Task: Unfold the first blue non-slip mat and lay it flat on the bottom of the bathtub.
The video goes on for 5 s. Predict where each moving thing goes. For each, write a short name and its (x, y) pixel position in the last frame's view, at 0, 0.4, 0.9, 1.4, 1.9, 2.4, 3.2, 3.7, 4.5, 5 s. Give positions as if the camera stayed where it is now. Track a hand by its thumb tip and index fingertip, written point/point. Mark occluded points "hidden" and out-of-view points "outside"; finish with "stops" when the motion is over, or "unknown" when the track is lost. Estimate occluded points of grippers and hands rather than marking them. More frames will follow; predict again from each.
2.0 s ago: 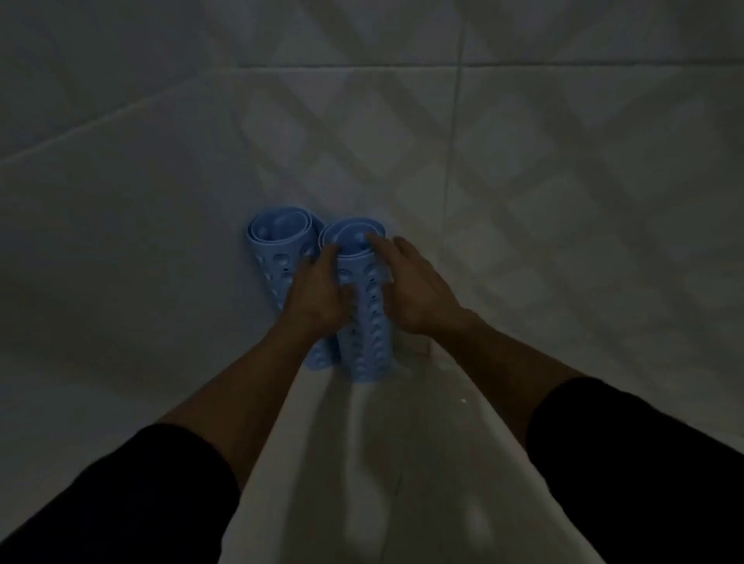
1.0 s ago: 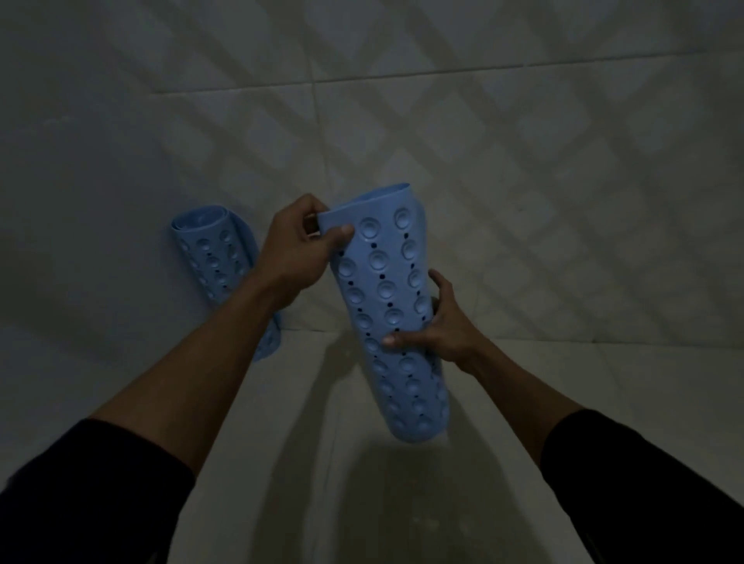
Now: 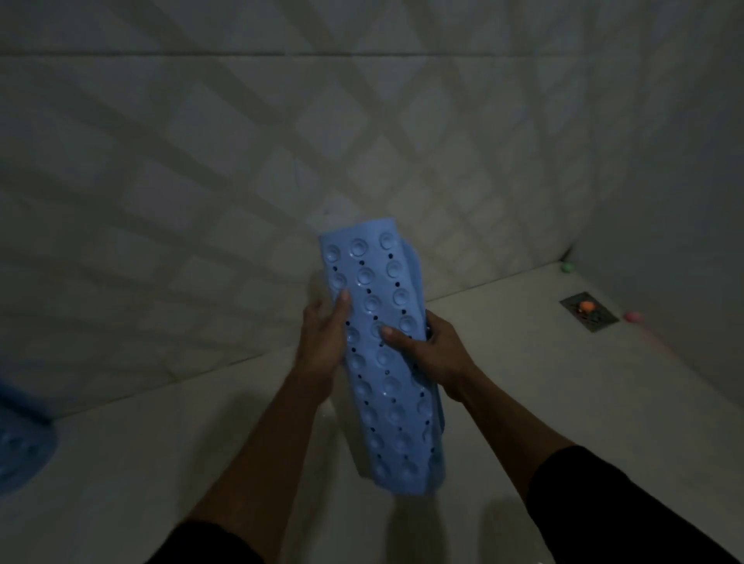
blue non-slip bath mat: (384, 355) (449, 379) (488, 383) (494, 383) (483, 386) (473, 399) (464, 403) (456, 411) (424, 426) (404, 433)
left hand: (349, 284)/(338, 295) (453, 351)/(450, 343) (504, 346)/(493, 343) (512, 348)/(504, 345) (487, 365)/(457, 365) (446, 387)/(418, 391) (388, 426)/(379, 419) (366, 460)/(342, 455) (303, 509)/(299, 489) (246, 487)/(247, 516)
right hand: (385, 334)/(389, 315) (451, 332)/(454, 330) (495, 334)/(495, 333) (502, 335)/(496, 328) (497, 362)/(490, 342) (456, 383)/(457, 362) (419, 411)/(412, 393) (383, 438)/(376, 409) (287, 469)/(280, 458) (305, 475)/(299, 438)

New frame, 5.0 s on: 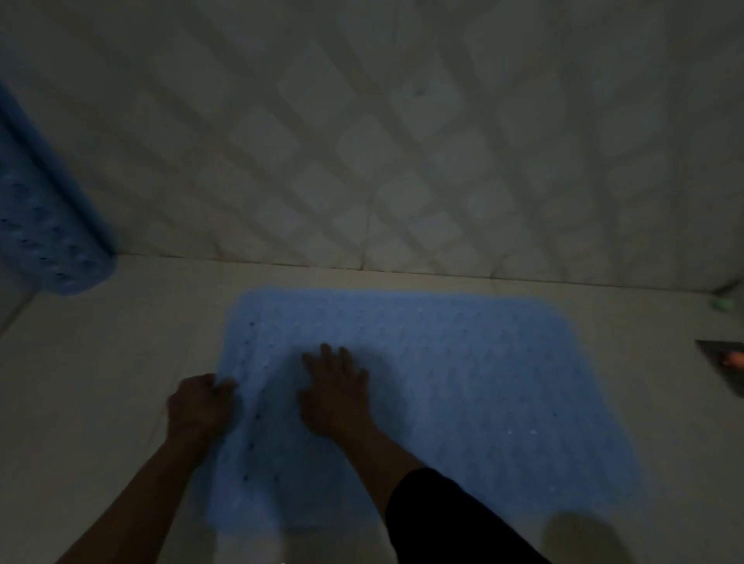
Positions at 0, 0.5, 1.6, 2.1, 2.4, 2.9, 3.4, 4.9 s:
blue non-slip bath mat: (424, 401) (427, 399) (419, 387) stops
left hand: (237, 373)/(229, 403) (224, 385)/(212, 405) (307, 337)/(296, 306) (305, 337)/(296, 306) (305, 338)/(297, 307) (304, 334)/(297, 307) (305, 420)/(294, 379) (471, 344)/(453, 315)
right hand: (300, 391)/(309, 354) (305, 386)/(318, 345) (322, 337)/(332, 307) (322, 337)/(334, 306) (322, 340)/(335, 307) (322, 340)/(333, 310) (335, 426)/(348, 382) (503, 341)/(513, 314)

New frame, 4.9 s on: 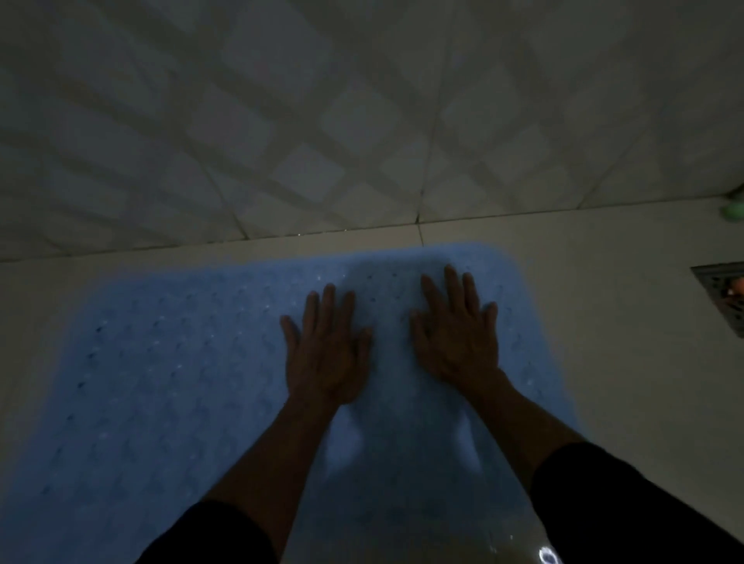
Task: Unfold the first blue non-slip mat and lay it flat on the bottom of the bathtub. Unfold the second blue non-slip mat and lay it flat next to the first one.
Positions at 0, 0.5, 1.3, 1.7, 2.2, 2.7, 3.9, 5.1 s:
left hand: (366, 325)/(347, 288) (388, 306)/(369, 265) (390, 321)/(371, 284) (414, 412)/(401, 364) (414, 412)/(400, 363) (416, 412)/(403, 366) outside outside
right hand: (415, 313)/(431, 273) (415, 299)/(435, 259) (427, 331)/(442, 291) (440, 407)/(453, 358) (439, 407)/(453, 358) (439, 406)/(453, 359) (36, 441)/(56, 387) outside

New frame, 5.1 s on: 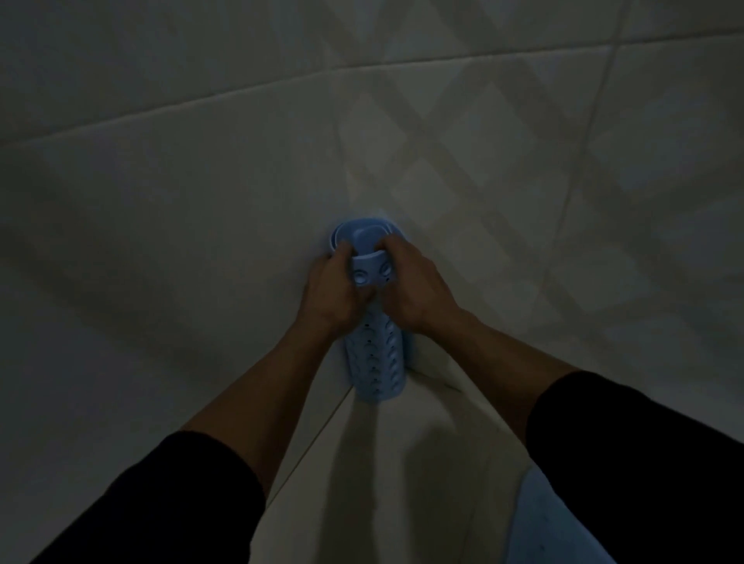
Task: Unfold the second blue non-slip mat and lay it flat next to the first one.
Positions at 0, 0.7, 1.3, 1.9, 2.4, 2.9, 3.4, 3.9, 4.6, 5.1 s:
blue non-slip bath mat: (372, 308) (461, 325) outside hidden hidden hidden hidden hidden hidden hidden
left hand: (375, 283)/(358, 263) (446, 228)/(386, 215) outside unknown
right hand: (377, 290)/(376, 252) (481, 344)/(568, 233) outside unknown

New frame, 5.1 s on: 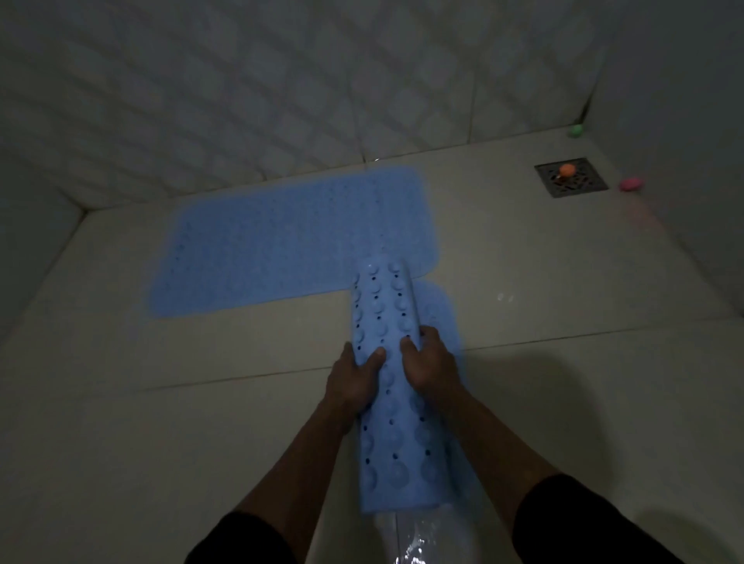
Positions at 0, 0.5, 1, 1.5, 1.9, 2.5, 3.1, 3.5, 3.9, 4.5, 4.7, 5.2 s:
blue non-slip bath mat: (398, 386) (381, 388) (359, 390) (345, 391) (336, 393) (312, 393) (297, 396) (279, 394) stops
left hand: (392, 345)/(371, 340) (339, 354)/(328, 344) (278, 374)/(274, 365) (249, 378)/(248, 376) (212, 371)/(232, 382) (183, 361)/(198, 357) (149, 370)/(145, 360) (131, 366)/(136, 374) (119, 389)/(111, 383) (164, 376)/(159, 354) (204, 363)/(192, 340) (250, 358)/(229, 327)
right hand: (406, 336)/(413, 333) (365, 344)/(375, 330) (297, 369)/(324, 343) (274, 390)/(295, 359) (244, 376)/(263, 350) (180, 372)/(208, 343) (174, 374)/(185, 346) (164, 379)/(172, 344) (178, 381)/(184, 350) (201, 365)/(205, 340) (264, 343)/(274, 317) (314, 327)/(337, 297)

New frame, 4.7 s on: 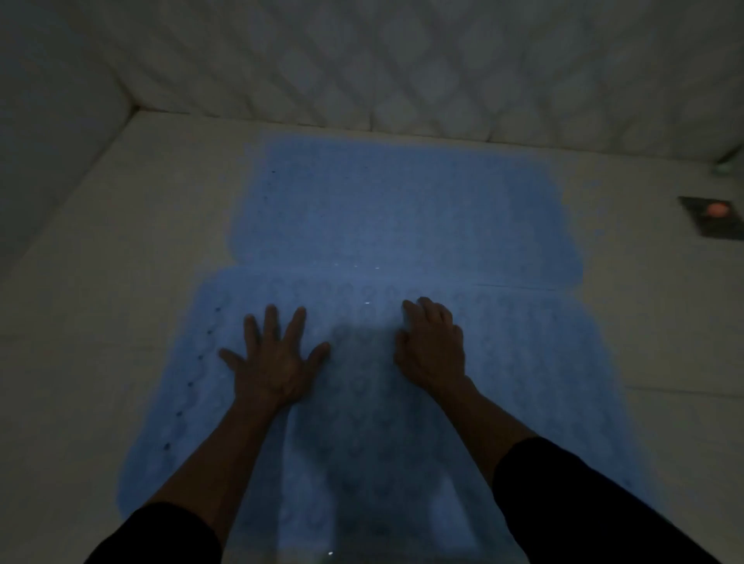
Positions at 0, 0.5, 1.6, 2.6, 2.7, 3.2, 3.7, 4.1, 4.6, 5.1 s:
left hand: (327, 342)/(302, 307) (389, 348)/(350, 302) (311, 331)/(282, 296) (264, 325)/(252, 289) (263, 325)/(250, 290) (259, 327)/(246, 306) (259, 424)/(249, 383) (259, 421)/(249, 381) (261, 421)/(252, 378) (435, 371)/(421, 333)
right hand: (400, 332)/(408, 302) (462, 326)/(484, 295) (374, 330)/(386, 292) (277, 319)/(284, 280) (277, 320)/(285, 282) (280, 324)/(289, 294) (284, 427)/(293, 377) (282, 429)/(291, 376) (286, 427)/(293, 379) (481, 360)/(493, 322)

